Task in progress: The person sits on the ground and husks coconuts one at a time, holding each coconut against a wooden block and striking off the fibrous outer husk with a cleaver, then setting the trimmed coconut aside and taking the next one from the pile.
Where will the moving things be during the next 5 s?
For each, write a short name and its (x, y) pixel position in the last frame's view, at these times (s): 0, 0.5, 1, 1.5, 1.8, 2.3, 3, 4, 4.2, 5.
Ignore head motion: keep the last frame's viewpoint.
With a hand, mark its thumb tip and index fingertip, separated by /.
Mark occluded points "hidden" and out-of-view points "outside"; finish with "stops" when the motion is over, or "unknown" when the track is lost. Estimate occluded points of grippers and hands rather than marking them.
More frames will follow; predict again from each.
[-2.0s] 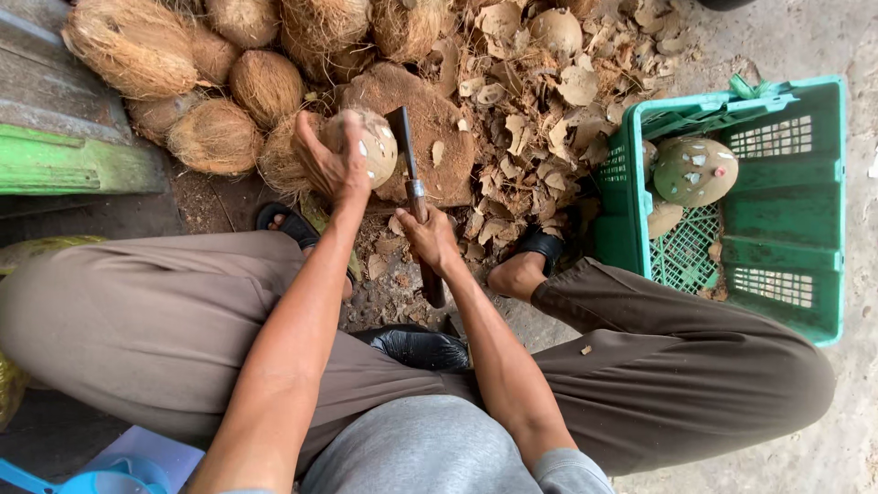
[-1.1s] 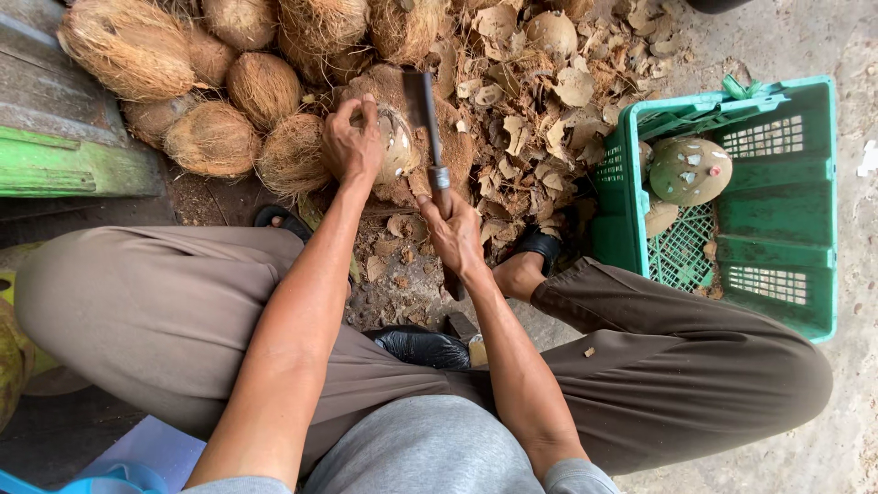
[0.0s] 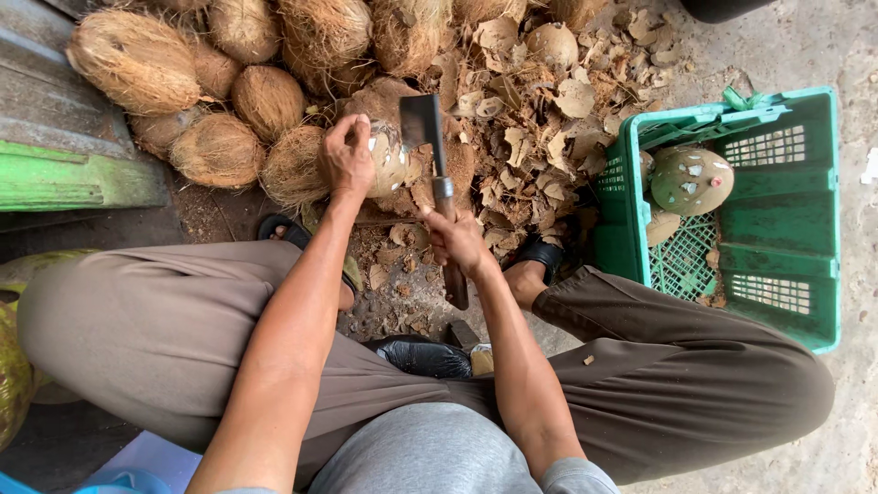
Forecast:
wooden-handled cleaver: (443, 192) (455, 177) (448, 179) (433, 185) (433, 186) (438, 182) (457, 187) (453, 181) (422, 213) (418, 210)
left hand: (360, 118)/(363, 125) (369, 122)/(356, 122) (367, 127)/(355, 126) (361, 127)/(351, 127) (353, 118)/(352, 128) (361, 121)/(356, 126) (380, 131)/(364, 141) (373, 131)/(355, 134) (371, 133)/(352, 133) (347, 134)/(332, 151)
right hand: (423, 212)/(422, 226) (434, 200)/(442, 221) (430, 204)/(433, 223) (415, 203)/(428, 224) (415, 206)/(426, 226) (419, 203)/(426, 224) (437, 202)/(444, 222) (432, 203)/(440, 226) (404, 230)/(410, 244) (403, 230)/(409, 247)

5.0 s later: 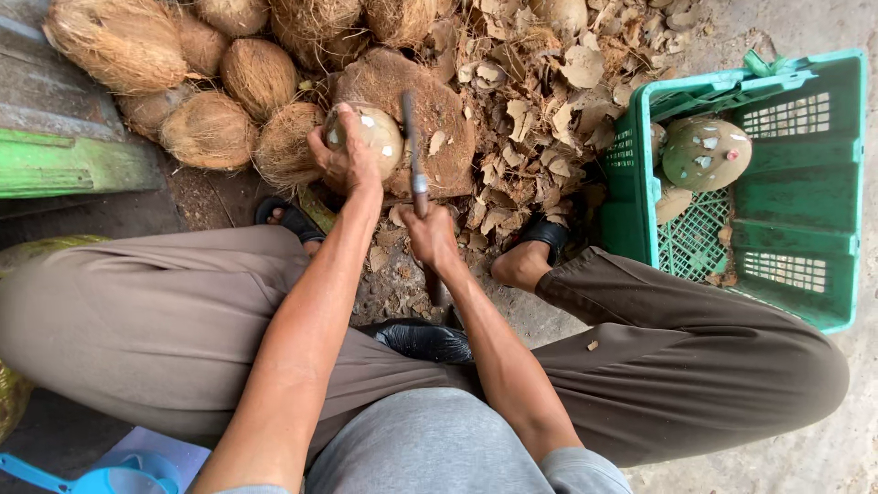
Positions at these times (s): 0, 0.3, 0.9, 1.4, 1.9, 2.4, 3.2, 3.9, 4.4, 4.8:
wooden-handled cleaver: (420, 189) (438, 177) (443, 182) (428, 189) (485, 152) (440, 168) (426, 173) (434, 174) (432, 160) (428, 168)
tan coconut with white chips: (364, 143) (362, 145) (361, 142) (334, 127) (368, 145) (374, 144) (369, 140) stops
left hand: (344, 111)/(330, 129) (339, 109)/(330, 128) (343, 113)/(318, 126) (318, 96)/(305, 113) (387, 141)/(359, 104) (370, 106)/(364, 118) (365, 108)/(361, 111) (362, 106)/(362, 113) (347, 103)/(345, 113) (355, 109)/(351, 118)
right hand: (405, 211)/(411, 228) (421, 194)/(431, 213) (433, 200)/(441, 215) (420, 215)/(433, 227) (463, 172)/(471, 194) (425, 188)/(433, 210) (407, 196)/(420, 214) (414, 202)/(414, 214) (414, 187)/(423, 207) (416, 198)/(419, 201)

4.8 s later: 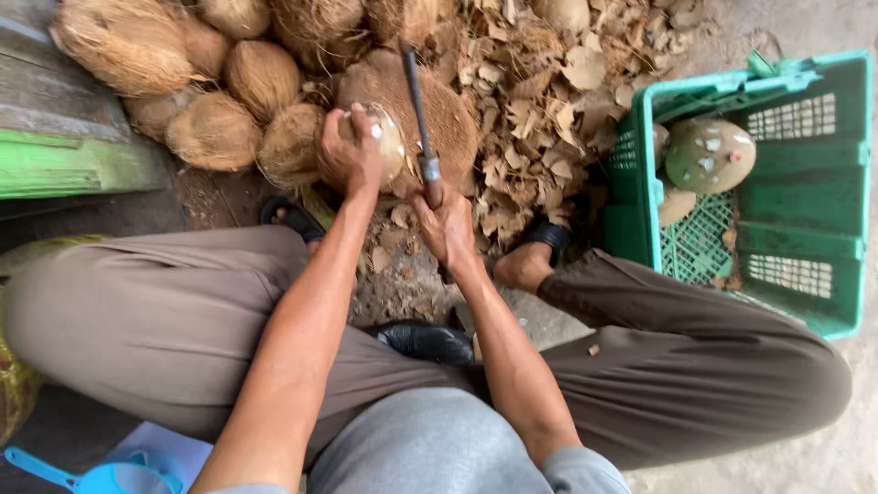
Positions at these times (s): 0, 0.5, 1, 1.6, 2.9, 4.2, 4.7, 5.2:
wooden-handled cleaver: (429, 169) (431, 169) (423, 179) (431, 178) (421, 185) (435, 169) (437, 168) (421, 184)
left hand: (357, 110)/(353, 119) (352, 108)/(354, 120) (348, 109)/(345, 120) (351, 102)/(345, 111) (377, 104)/(354, 131) (366, 129)/(339, 110) (365, 122)/(345, 114) (359, 120)/(342, 114)
right hand: (417, 199)/(420, 202) (417, 193)/(432, 214) (404, 209)/(415, 230) (415, 200)/(415, 210) (409, 203)/(421, 223) (415, 189)/(430, 212) (411, 188)/(420, 213) (402, 198)/(409, 217)

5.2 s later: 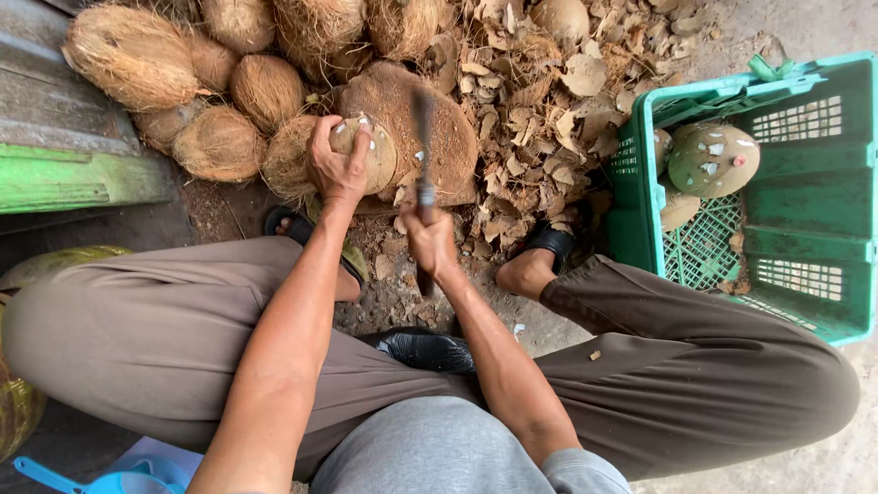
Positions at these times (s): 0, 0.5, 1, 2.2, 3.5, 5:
wooden-handled cleaver: (424, 192) (456, 165) (448, 170) (427, 191) (452, 191) (416, 185)
left hand: (362, 129)/(346, 124) (363, 135)/(350, 127) (364, 133)/(348, 125) (357, 108)/(333, 119) (373, 126)/(334, 105) (362, 137)/(350, 118)
right hand: (405, 206)/(412, 224) (426, 194)/(427, 214) (420, 196)/(430, 212) (411, 209)/(424, 229) (433, 213)/(450, 234) (400, 213)/(406, 227)

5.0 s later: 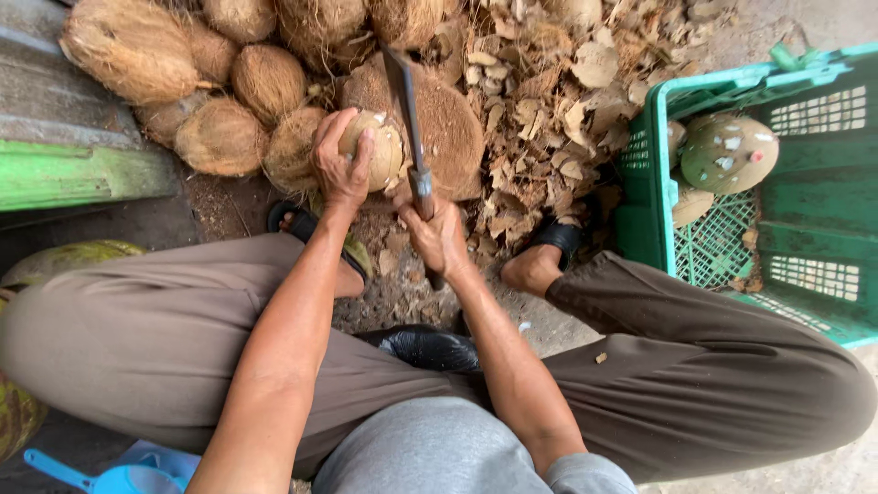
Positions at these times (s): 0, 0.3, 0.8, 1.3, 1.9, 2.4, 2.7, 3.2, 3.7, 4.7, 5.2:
wooden-handled cleaver: (420, 178) (432, 187) (434, 177) (410, 189) (440, 184) (460, 169) (458, 171) (438, 174) (435, 173) (447, 178) (444, 169)
tan coconut with white chips: (368, 151) (366, 151) (368, 147) (384, 144) (368, 145) (366, 140) (360, 137) (361, 130) (368, 136) (362, 140) (371, 133)
left hand: (365, 130)/(353, 110) (364, 131)/(353, 113) (380, 134)/(353, 110) (370, 111)/(361, 121) (351, 115)/(353, 106) (369, 129)/(331, 90) (380, 160)/(348, 85) (385, 166)/(350, 93) (398, 170)/(351, 89) (383, 155)/(346, 105) (395, 170)/(358, 88)
right hand: (404, 208)/(410, 221) (415, 206)/(421, 226) (420, 199)/(437, 222) (408, 204)/(421, 208) (418, 204)/(437, 223) (435, 190)/(448, 210) (435, 187)/(453, 212) (421, 193)/(439, 216) (415, 194)/(430, 213) (430, 200)/(446, 223) (426, 192)/(449, 213)

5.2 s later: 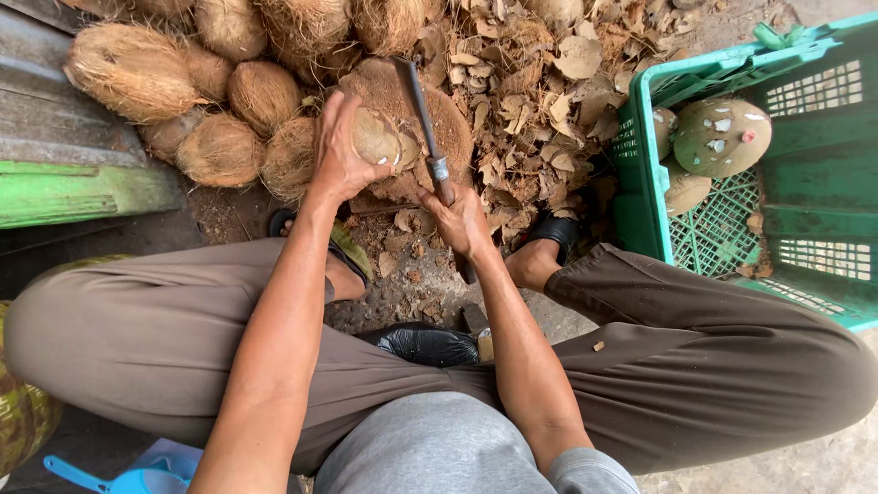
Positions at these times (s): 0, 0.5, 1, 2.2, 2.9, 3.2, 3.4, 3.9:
wooden-handled cleaver: (438, 170) (434, 176) (446, 170) (472, 155) (444, 174) stops
tan coconut with white chips: (366, 140) (369, 141) (387, 141) (340, 115) (448, 140) (649, 84) (796, 118) (738, 225)
left hand: (392, 175)/(352, 97) (394, 174)/(349, 101) (418, 177)/(372, 96) (315, 126)/(335, 86) (427, 136)/(436, 103) (431, 76)/(421, 43) (249, 26)/(236, 37) (313, 162)/(273, 154)
right hand: (422, 194)/(445, 213) (420, 199)/(441, 217) (431, 193)/(449, 215) (460, 177)/(470, 189) (454, 162)/(479, 112) (665, 101)/(678, 71) (833, 97)/(826, 110) (755, 189)/(772, 226)

